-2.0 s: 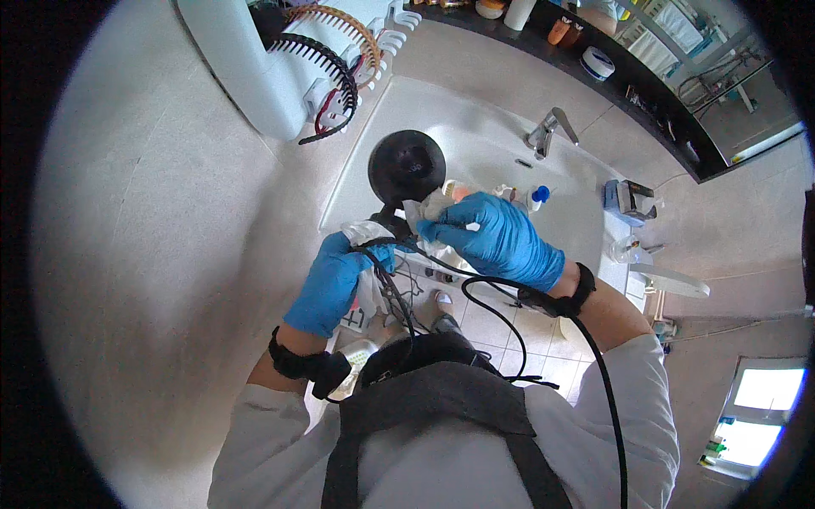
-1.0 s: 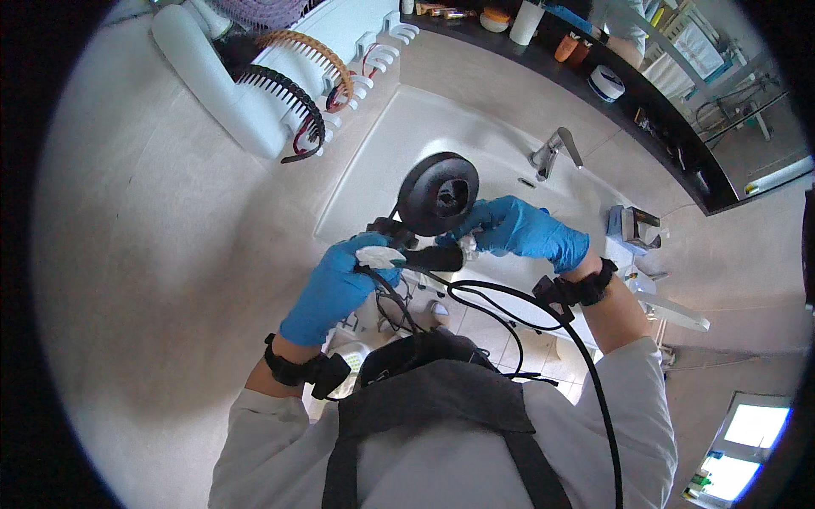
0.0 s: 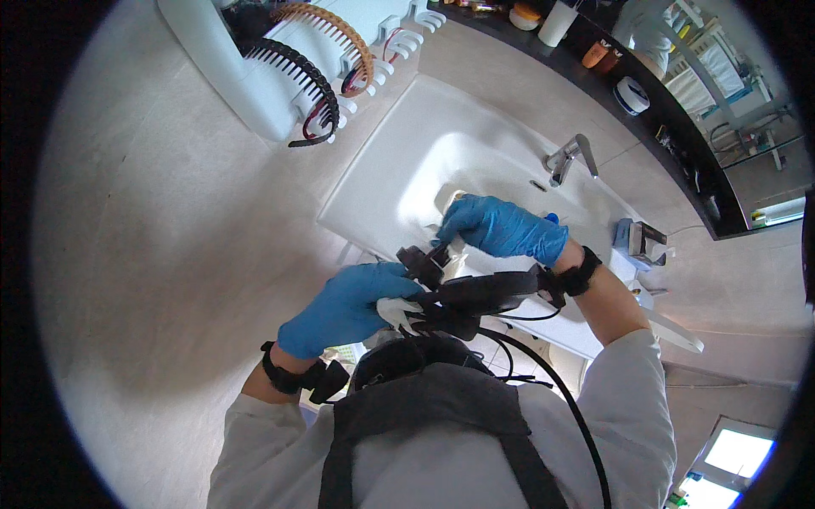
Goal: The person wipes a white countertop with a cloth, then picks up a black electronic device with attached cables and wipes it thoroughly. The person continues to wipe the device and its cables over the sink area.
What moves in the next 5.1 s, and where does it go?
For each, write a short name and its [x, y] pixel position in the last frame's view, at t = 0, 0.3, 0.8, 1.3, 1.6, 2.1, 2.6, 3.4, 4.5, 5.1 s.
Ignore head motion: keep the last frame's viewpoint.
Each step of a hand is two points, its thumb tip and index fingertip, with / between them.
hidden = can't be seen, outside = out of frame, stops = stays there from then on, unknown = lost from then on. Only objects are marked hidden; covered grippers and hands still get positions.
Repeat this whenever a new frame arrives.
black electronic device with round base, plugs and cables: [456, 293] [454, 292] [386, 218] [375, 220] [376, 217] [372, 216] [372, 206] [369, 203] [367, 203] [360, 201]
crumpled white wipe: [439, 220] [427, 213] [464, 189] [407, 229] [405, 224] hidden hidden hidden [458, 207] [452, 199]
crumpled white wipe: [399, 312] [392, 311] [358, 259] [354, 249] [360, 248] [356, 245] [349, 220] [347, 217] hidden hidden
left hand: [407, 322]/[420, 294] [400, 314]/[412, 290] [361, 271]/[369, 251] [362, 260]/[367, 246] [362, 253]/[364, 238] [361, 251]/[365, 243] [358, 236]/[358, 218] [351, 229]/[351, 214] [344, 241]/[339, 207] [350, 221]/[343, 220]
right hand: [453, 236]/[439, 228] [447, 210]/[422, 179] [455, 195]/[442, 192] [395, 249]/[402, 230] [395, 243]/[406, 228] [387, 241]/[400, 230] [390, 240]/[412, 237] [382, 231]/[392, 220] [460, 219]/[472, 200] [365, 215]/[381, 190]

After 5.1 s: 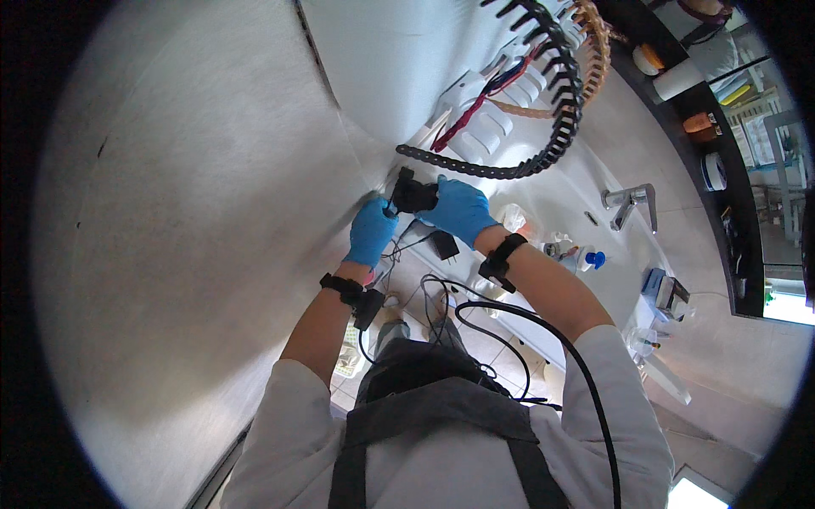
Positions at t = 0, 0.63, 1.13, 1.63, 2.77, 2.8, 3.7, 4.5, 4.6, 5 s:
crumpled white wipe: hidden [379, 181] hidden hidden hidden hidden hidden [423, 179] [427, 180] [433, 203]
left hand: [395, 214]/[387, 211] [390, 196]/[389, 181] [399, 213]/[390, 199] [399, 210]/[391, 187] [394, 206]/[391, 187] [394, 206]/[390, 187] [402, 213]/[398, 209] [399, 210]/[397, 203] [399, 208]/[397, 202] [401, 202]/[395, 201]
right hand: [419, 216]/[440, 190] [427, 217]/[448, 196] [447, 188]/[462, 175] [412, 186]/[407, 181] [418, 204]/[412, 199] [417, 203]/[411, 198] [410, 193]/[403, 189] [431, 184]/[421, 179] [436, 187]/[428, 182] [429, 202]/[429, 198]

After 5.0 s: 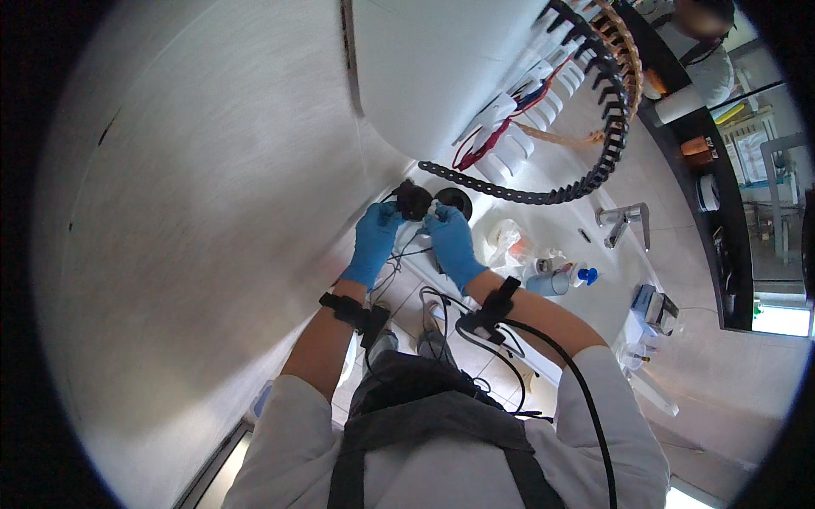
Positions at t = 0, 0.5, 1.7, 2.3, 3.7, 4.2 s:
crumpled white wipe: [432, 216] [408, 212] [443, 201] [399, 200] [449, 254] [452, 260]
right hand: [428, 215]/[428, 211] [414, 228]/[406, 215] [447, 208]/[446, 196] [411, 212]/[415, 205] [461, 258]/[457, 252] [465, 263]/[460, 258]

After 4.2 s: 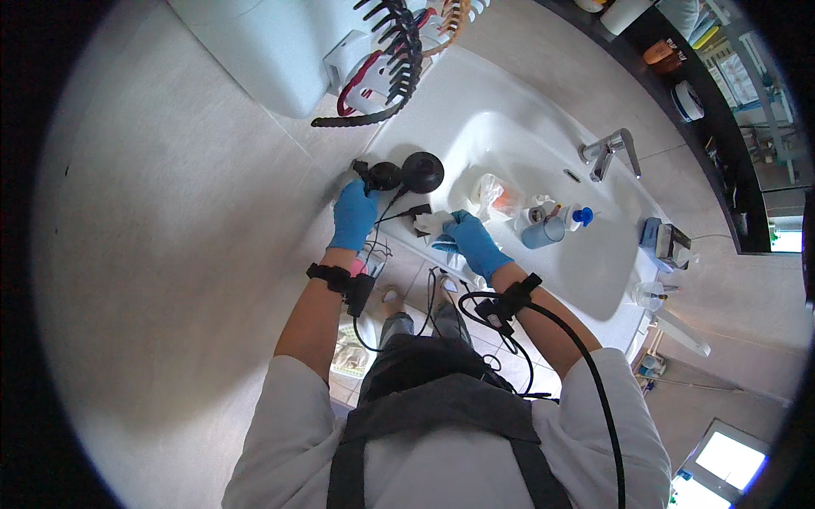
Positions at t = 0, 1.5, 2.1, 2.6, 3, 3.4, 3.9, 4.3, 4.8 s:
black electronic device with round base, plugs and cables: [397, 176] [399, 187] [416, 222] [436, 306] [341, 321] [373, 329] [408, 280] [403, 297] [279, 359]
crumpled white wipe: [432, 224] [419, 231] [451, 251] [447, 295] [479, 301] [525, 288] [454, 298] [428, 275] [479, 272]
left hand: [374, 191]/[364, 189] [401, 196]/[412, 197] [431, 244]/[435, 236] [461, 324]/[452, 303] [367, 334]/[360, 324] [409, 342]/[398, 322] [440, 300]/[427, 282] [436, 313]/[423, 293] [325, 362]/[336, 345]
right hand: [444, 225]/[440, 221] [431, 231]/[428, 217] [446, 264]/[439, 249] [452, 316]/[439, 298] [482, 311]/[463, 297] [539, 278]/[508, 269] [482, 275]/[456, 253] [437, 285]/[431, 264] [488, 281]/[484, 268]

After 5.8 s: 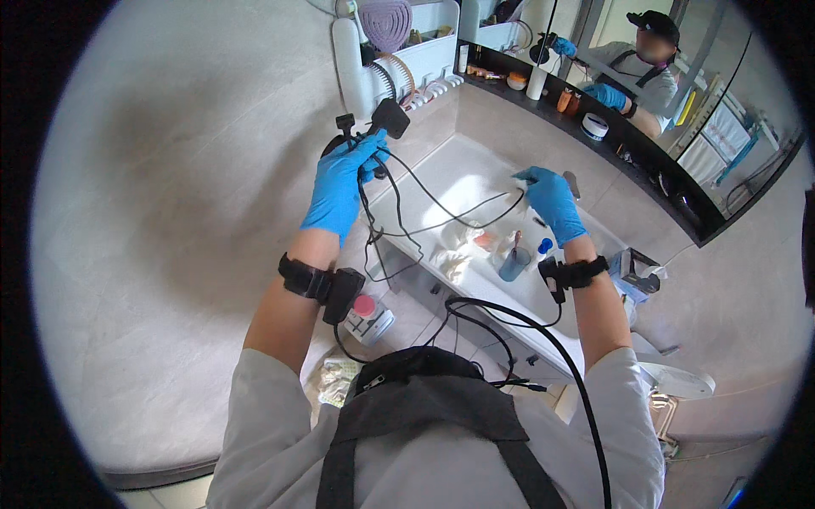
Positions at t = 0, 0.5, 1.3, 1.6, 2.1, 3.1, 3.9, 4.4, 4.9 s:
black electronic device with round base, plugs and cables: [364, 135] [373, 138] [413, 149] [395, 119] [359, 80] [382, 80] [440, 117] [422, 86] [398, 69]
crumpled white wipe: [516, 187] [528, 165] [433, 206] [454, 235] [468, 260] [536, 246] [434, 177] [438, 245] [450, 274]
left hand: [377, 136]/[381, 140] [380, 146]/[385, 148] [415, 156]/[421, 157] [393, 127]/[402, 124] [359, 92]/[363, 91] [373, 83]/[383, 78] [447, 123]/[455, 124] [417, 86]/[423, 86] [398, 68]/[399, 72]
right hand: [532, 179]/[526, 169] [540, 184]/[533, 177] [430, 215]/[420, 210] [449, 247]/[441, 234] [463, 264]/[457, 259] [537, 250]/[532, 247] [426, 196]/[423, 202] [432, 261]/[420, 255] [454, 287]/[454, 282]

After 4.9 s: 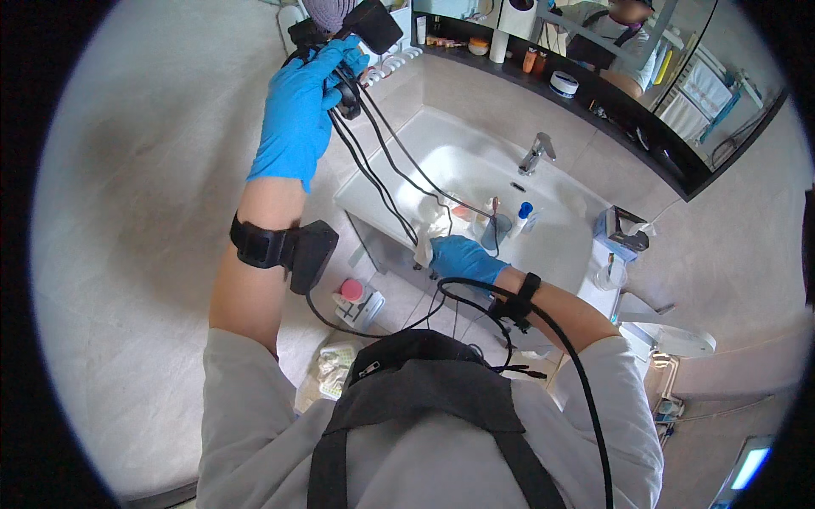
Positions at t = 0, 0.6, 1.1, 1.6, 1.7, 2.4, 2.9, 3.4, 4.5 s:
black electronic device with round base, plugs and cables: [337, 45] [359, 41] [359, 34] [358, 38] [349, 36] [346, 47] [349, 110] [388, 125] [436, 147]
crumpled white wipe: [425, 248] [437, 230] [449, 244] [383, 232] [383, 238] [420, 209] [554, 151] [477, 210] [375, 282]
left hand: [337, 44]/[340, 48] [359, 41]/[362, 44] [357, 27]/[366, 27] [351, 18]/[360, 10] [342, 19]/[352, 12] [337, 45]/[349, 44] [360, 117]/[365, 112] [421, 170]/[415, 129] [458, 190]/[457, 158]
right hand: [431, 261]/[431, 255] [445, 254]/[430, 230] [444, 253]/[438, 255] [392, 239]/[379, 233] [396, 249]/[389, 242] [424, 215]/[407, 216] [532, 156]/[512, 142] [486, 240]/[453, 210] [391, 283]/[372, 273]

